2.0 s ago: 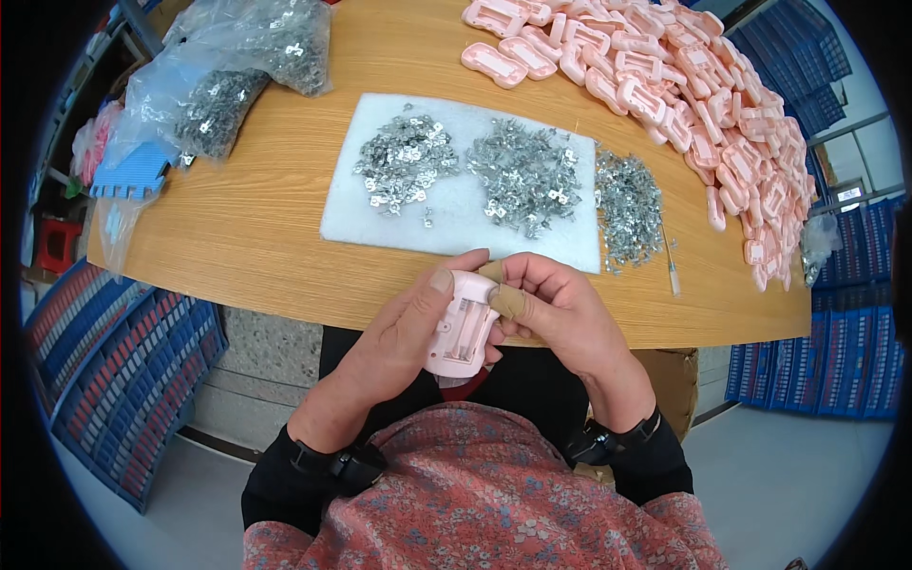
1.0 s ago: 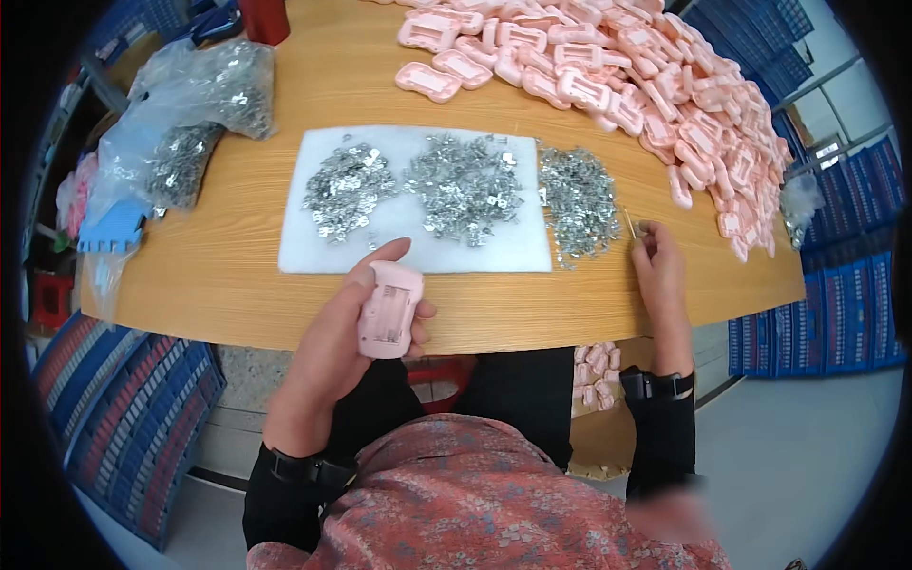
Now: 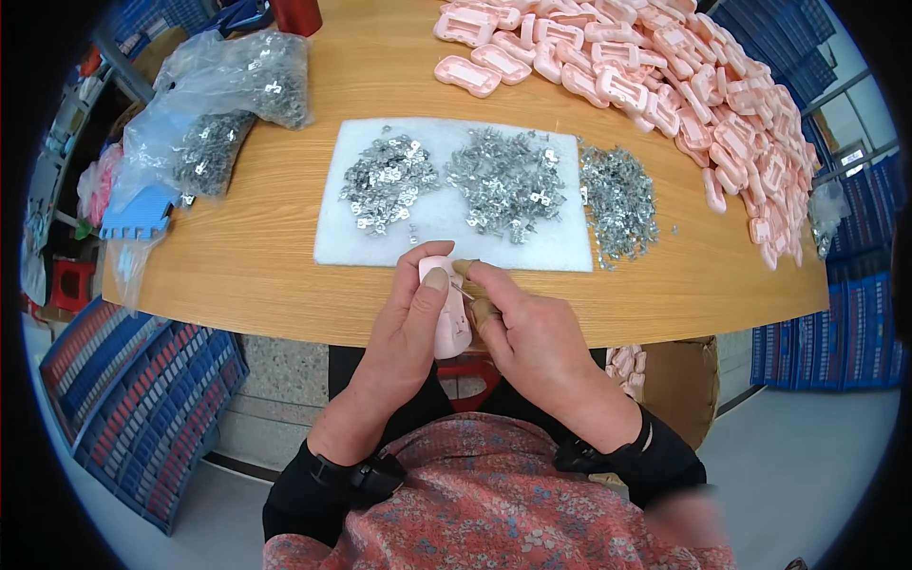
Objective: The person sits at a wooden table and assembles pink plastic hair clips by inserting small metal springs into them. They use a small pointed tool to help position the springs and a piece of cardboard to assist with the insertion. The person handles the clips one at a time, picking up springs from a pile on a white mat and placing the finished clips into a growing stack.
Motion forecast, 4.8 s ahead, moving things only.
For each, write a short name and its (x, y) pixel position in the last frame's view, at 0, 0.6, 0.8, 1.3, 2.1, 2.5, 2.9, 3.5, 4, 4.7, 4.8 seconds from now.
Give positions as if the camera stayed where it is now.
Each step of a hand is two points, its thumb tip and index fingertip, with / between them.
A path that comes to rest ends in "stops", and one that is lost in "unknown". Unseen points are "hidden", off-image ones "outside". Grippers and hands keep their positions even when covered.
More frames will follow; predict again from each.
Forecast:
pink plastic shell: (446, 308) (444, 297) (437, 291) (413, 302) (408, 283) (428, 278) (437, 286) (456, 323) stops
small screwdriver: (469, 295) (471, 288) (478, 271) (502, 243) (466, 231) (473, 251) (511, 260) (489, 283) (508, 277) (489, 294) (484, 302)
small metal spring contact: hidden hidden hidden (463, 247) (454, 259) (464, 277) (486, 286) (469, 295) (473, 297) stops
left hand: (435, 271)/(450, 249) (422, 253)/(438, 239) (416, 245)/(434, 234) (385, 253)/(412, 241) (420, 261)/(414, 223) (450, 276)/(444, 231) (468, 285)/(459, 239) (427, 264)/(482, 271) (429, 268)/(479, 271) stops
right hand: (484, 316)/(471, 273) (486, 303)/(465, 266) (492, 292)/(473, 253) (508, 264)/(496, 233) (462, 250)/(461, 245) (486, 274)/(485, 258) (500, 289)/(493, 282) (493, 302)/(487, 285) (502, 300)/(490, 269) (490, 317)/(490, 289) (488, 318)/(488, 289)

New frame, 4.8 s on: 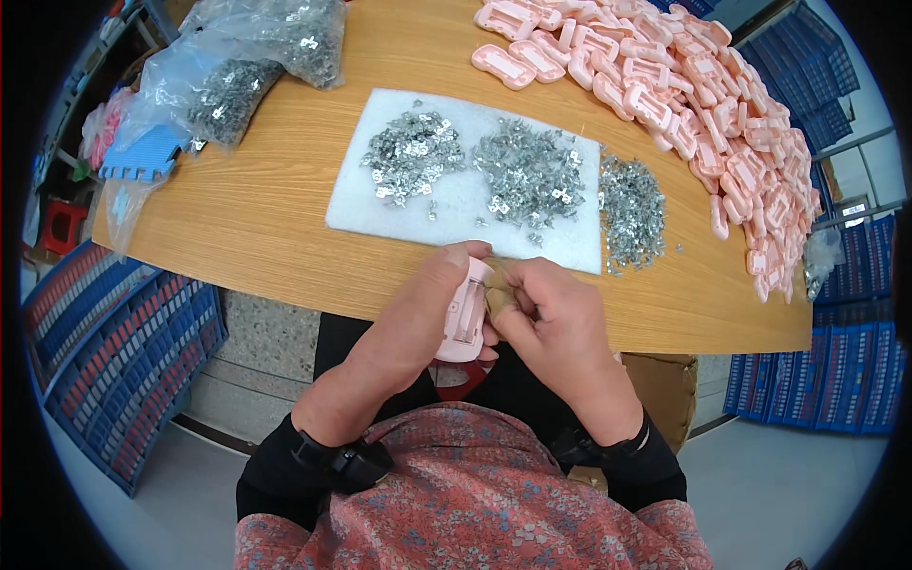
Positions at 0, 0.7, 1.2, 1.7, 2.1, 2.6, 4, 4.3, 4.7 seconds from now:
pink plastic shell: (465, 311) (467, 313) (466, 317) (474, 320) (478, 327) (427, 319) (617, 470) hidden hidden
small screwdriver: (513, 284) (543, 275) (547, 269) (522, 265) (522, 255) (508, 274) (669, 397) hidden hidden
left hand: (452, 249)/(486, 256) (452, 250)/(491, 262) (451, 251)/(489, 260) (471, 305)/(487, 267) (473, 298)/(489, 274) (431, 278)/(477, 292) (640, 409)/(638, 413) (662, 384)/(659, 376) (600, 385)/(602, 375)
right hand: (500, 304)/(505, 275) (521, 296)/(522, 272) (514, 286)/(524, 273) (505, 277)/(500, 308) (518, 276)/(497, 294) (475, 298)/(478, 285) (656, 405)/(647, 421) (690, 450)/(674, 452) (620, 462)/(609, 461)

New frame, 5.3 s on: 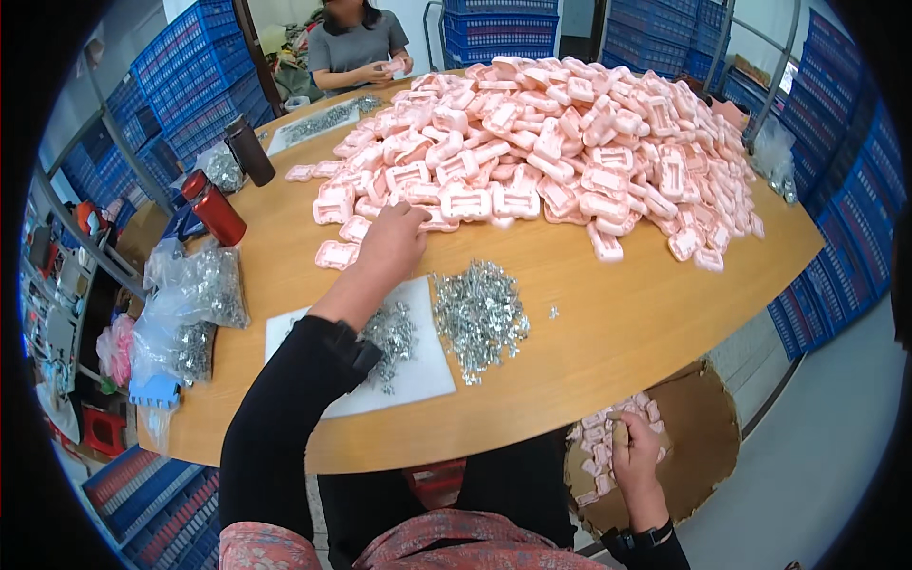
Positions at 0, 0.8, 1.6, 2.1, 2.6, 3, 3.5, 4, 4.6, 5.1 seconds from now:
pink plastic shell: hidden (349, 226) (402, 447) (371, 459) (360, 440) (359, 433) (365, 432) (379, 444) (385, 445) (378, 444)
small screwdriver: hidden hidden (469, 412) (438, 399) (438, 390) (425, 418) (433, 410) (418, 421) (411, 447) (416, 447)
small metal spring contact: hidden hidden hidden hidden (403, 389) (384, 414) (394, 421) (386, 421) (385, 424) (383, 428)
left hand: (418, 236)/(423, 216) (353, 251)/(347, 216) (366, 410)/(406, 417) (374, 463)/(385, 434) (367, 430)/(379, 402) (376, 427)/(384, 398) (385, 428)/(389, 399) (358, 399)/(398, 405) (363, 399)/(406, 412) (356, 397)/(400, 409)
right hand: (617, 425)/(615, 417) (567, 421)/(567, 410) (419, 422)/(418, 413) (423, 402)/(416, 385) (417, 397)/(414, 381) (399, 425)/(401, 411) (407, 426)/(406, 416) (402, 430)/(397, 416) (406, 435)/(395, 423) (401, 437)/(392, 424)

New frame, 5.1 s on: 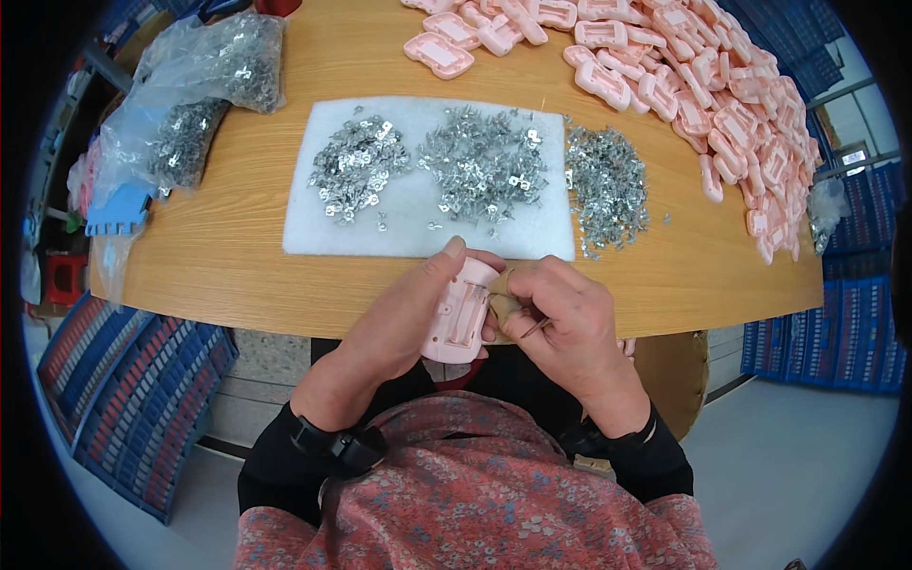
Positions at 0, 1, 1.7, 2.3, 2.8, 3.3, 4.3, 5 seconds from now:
pink plastic shell: (460, 311) (465, 316) (431, 307) (451, 306) (478, 295) (469, 275) (502, 307) (506, 305)
small screwdriver: (533, 328) (515, 329) (576, 298) (613, 277) (581, 305) (584, 270) (611, 305) (569, 336)
metal double contact plate: hidden hidden hidden (581, 266) (523, 300) (524, 280) (550, 319) (523, 282)
left hand: (451, 238)/(500, 269) (459, 248)/(503, 282) (400, 237)/(464, 258) (479, 285)/(490, 262) (517, 300)/(517, 254) (502, 270)/(501, 228) (508, 293)/(530, 268) (503, 275)/(523, 260)
right hand: (506, 309)/(508, 289) (494, 312)/(511, 291) (599, 237)/(600, 223) (595, 281)/(601, 268) (547, 309)/(546, 288) (533, 288)/(526, 285) (563, 329)/(557, 315) (544, 303)/(549, 279)

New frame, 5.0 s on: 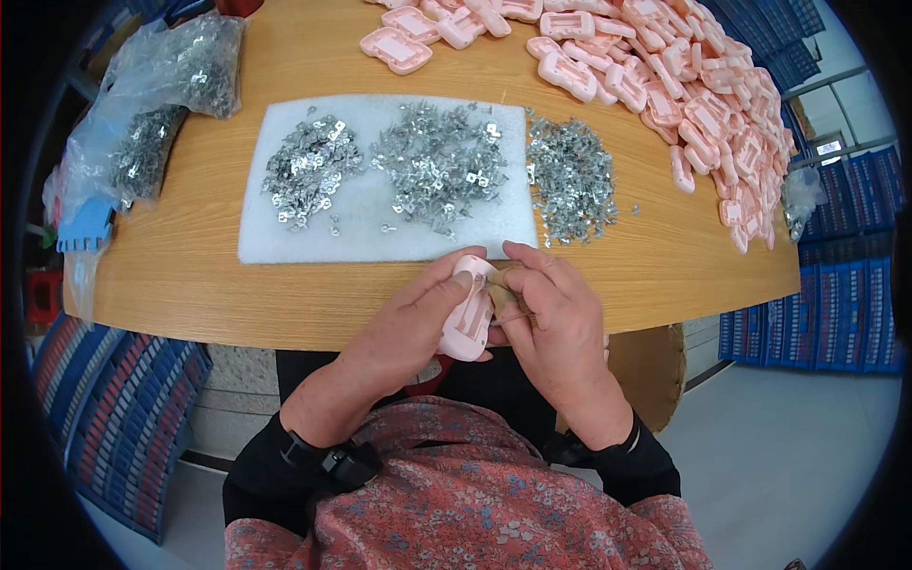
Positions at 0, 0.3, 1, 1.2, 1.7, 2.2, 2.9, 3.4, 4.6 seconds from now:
pink plastic shell: (469, 308) (468, 306) (466, 310) (475, 317) (465, 306) (468, 315) (424, 303) (457, 298) (354, 303)
small screwdriver: (534, 339) (517, 352) (563, 303) (576, 289) (546, 266) (563, 270) stops
left hand: (463, 277)/(485, 260) (459, 274)/(483, 255) (455, 281)/(486, 261) (467, 289)/(494, 265) (458, 286)/(470, 255) (471, 288)/(480, 265) (423, 258)/(467, 264) (461, 286)/(465, 251) (321, 252)/(385, 246)
right hand: (508, 304)/(512, 279) (506, 329)/(502, 294) (538, 297)/(541, 281) (512, 296)/(501, 284) (547, 280)/(558, 255) (517, 308)/(513, 292) (498, 315)/(492, 287) (466, 361)/(475, 317) (423, 231)/(414, 218)

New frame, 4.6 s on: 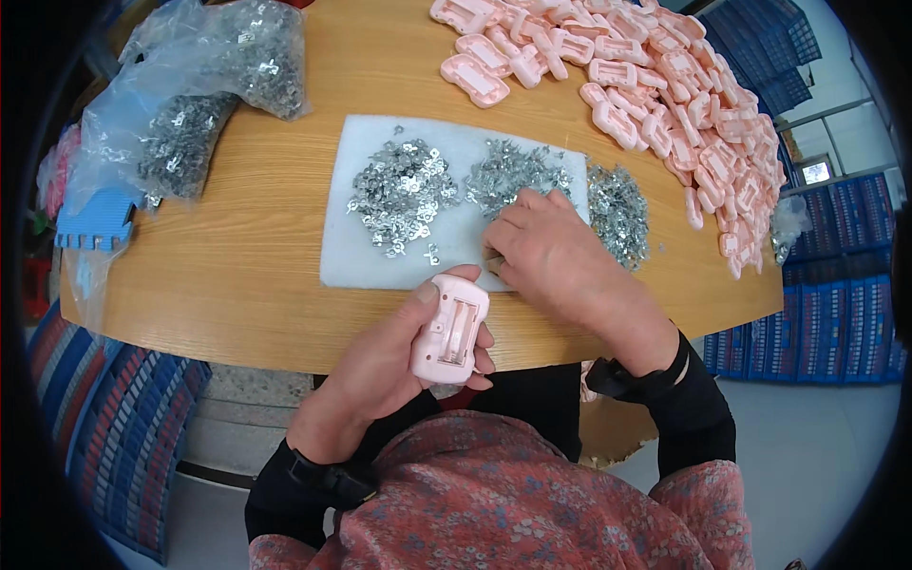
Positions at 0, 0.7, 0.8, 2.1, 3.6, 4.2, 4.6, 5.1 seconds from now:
pink plastic shell: (450, 329) (448, 330) (449, 330) (470, 353) (461, 381) (376, 368) (395, 364) (428, 349)
left hand: (423, 280)/(474, 275) (423, 282)/(473, 278) (423, 281)/(474, 277) (459, 322)/(477, 290) (471, 346)/(495, 341) (363, 337)/(383, 303) (347, 314)/(411, 292) (437, 321)/(446, 287)
right hand: (510, 263)/(503, 250) (487, 310)/(488, 293) (488, 311)/(488, 293) (510, 317)/(491, 311) (505, 341)/(504, 323) (506, 245)/(496, 227) (555, 266)/(554, 253) (542, 278)/(546, 267)

